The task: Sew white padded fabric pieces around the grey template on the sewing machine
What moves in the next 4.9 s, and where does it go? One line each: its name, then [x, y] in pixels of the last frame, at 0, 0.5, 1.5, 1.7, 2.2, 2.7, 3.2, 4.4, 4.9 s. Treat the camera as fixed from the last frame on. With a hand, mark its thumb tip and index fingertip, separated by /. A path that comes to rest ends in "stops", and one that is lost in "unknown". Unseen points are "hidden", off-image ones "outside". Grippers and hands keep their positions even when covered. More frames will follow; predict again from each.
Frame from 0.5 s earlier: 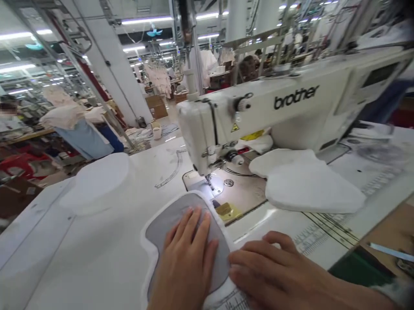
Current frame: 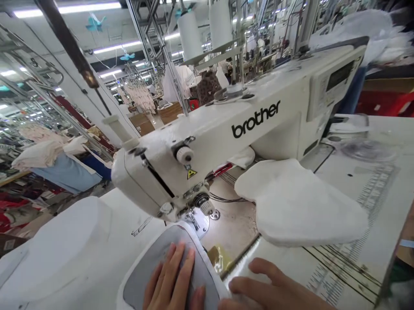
grey template: [166, 287] [169, 252] [168, 251] [167, 250] [161, 250] [156, 244] [152, 246] [156, 264] [160, 267]
white padded fabric piece: [166, 293] [172, 252] [170, 255] [169, 254] [167, 254] [162, 249] [157, 251] [161, 266] [165, 269]

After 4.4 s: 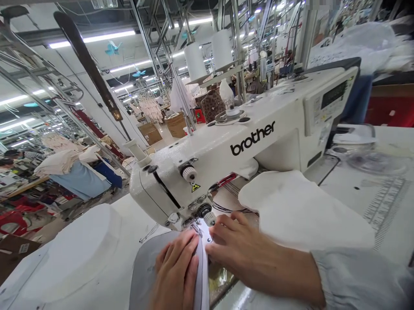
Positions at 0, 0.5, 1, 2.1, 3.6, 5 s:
grey template: [163, 271] [167, 275] [169, 279] [171, 275] [154, 273] [167, 277]
white padded fabric piece: [168, 274] [171, 277] [174, 280] [176, 279] [159, 276] [176, 277]
left hand: [190, 256]/[198, 238] [190, 254]/[194, 236] [191, 252]/[196, 236] [196, 263]/[198, 240] [185, 248]/[196, 238] [186, 257]/[198, 235]
right hand: [220, 251]/[219, 256] [221, 252]/[213, 256] [222, 247]/[210, 249] [232, 294]/[218, 296] [214, 252]/[214, 252] [216, 309]/[214, 299]

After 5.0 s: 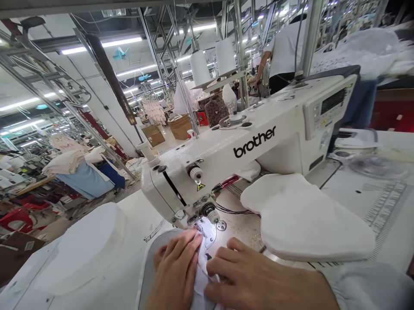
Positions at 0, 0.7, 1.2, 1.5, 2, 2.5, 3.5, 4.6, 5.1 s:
grey template: [171, 274] [181, 277] [196, 279] [196, 275] [199, 278] [200, 277] [193, 268] [186, 260] [183, 257]
white padded fabric piece: [180, 274] [188, 277] [203, 278] [202, 274] [204, 277] [205, 276] [198, 267] [190, 260] [188, 259]
left hand: [189, 255]/[201, 235] [193, 254]/[199, 236] [198, 256]/[198, 236] [198, 255]/[199, 236] [200, 254]/[200, 235] [200, 253]/[198, 236] [193, 241]/[194, 229] [191, 241]/[187, 229] [192, 240]/[192, 234]
right hand: [219, 305]/[217, 295] [221, 280]/[227, 283] [229, 261]/[234, 268] [229, 260]/[235, 272] [231, 252]/[233, 265] [234, 270]/[239, 268] [226, 250]/[231, 250] [219, 259]/[223, 252] [210, 274]/[217, 252]

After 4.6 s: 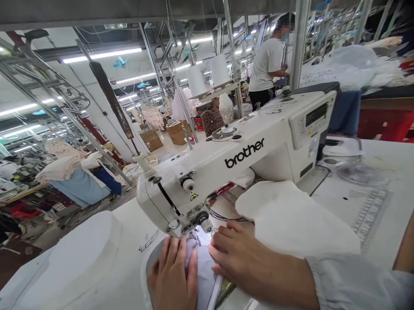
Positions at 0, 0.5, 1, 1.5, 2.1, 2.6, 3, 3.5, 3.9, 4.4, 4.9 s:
grey template: [181, 271] [179, 268] [178, 261] [178, 251] [172, 249] [167, 247] [165, 249] [161, 249] [162, 248] [159, 261] [159, 263]
white padded fabric piece: [185, 271] [183, 270] [181, 263] [180, 255] [175, 252] [170, 250] [166, 251] [163, 252] [164, 250] [162, 262] [161, 265]
left hand: [186, 251]/[183, 238] [188, 250]/[188, 243] [189, 247]/[189, 246] [191, 243]/[188, 254] [192, 244]/[184, 260] [190, 250]/[194, 243] [191, 250]/[197, 247] [189, 251]/[195, 249] [186, 258]/[194, 249] [189, 260]/[196, 250] [186, 257]/[194, 247]
right hand: [214, 269]/[218, 262] [205, 285]/[212, 261] [209, 280]/[212, 270] [206, 288]/[206, 268] [207, 274]/[206, 266] [204, 271]/[201, 257] [205, 268]/[201, 256] [206, 264]/[205, 259] [206, 267]/[209, 264] [207, 267]/[209, 264] [207, 270]/[210, 265]

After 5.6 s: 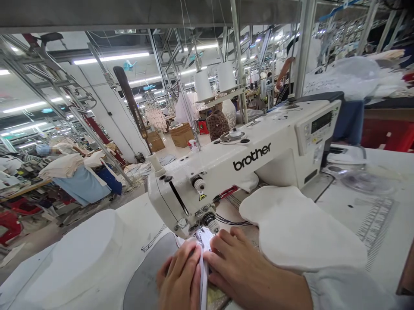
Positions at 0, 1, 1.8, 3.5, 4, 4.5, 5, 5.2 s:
grey template: [160, 276] [171, 283] [171, 302] hidden [84, 300] stops
white padded fabric piece: [164, 277] [175, 283] [174, 306] hidden hidden [173, 273] [170, 263] [170, 263]
right hand: [209, 269]/[211, 263] [213, 257]/[215, 264] outside unknown

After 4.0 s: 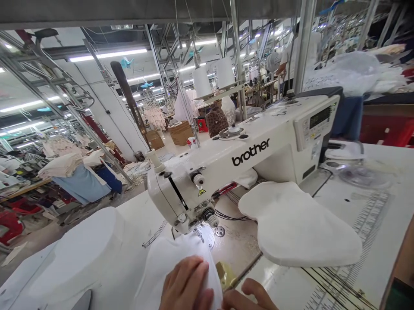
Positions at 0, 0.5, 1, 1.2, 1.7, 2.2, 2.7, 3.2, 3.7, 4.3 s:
white padded fabric piece: hidden [174, 267] [171, 257] [171, 257] [164, 257] [162, 259] [167, 262] [186, 253] [179, 256] [176, 258]

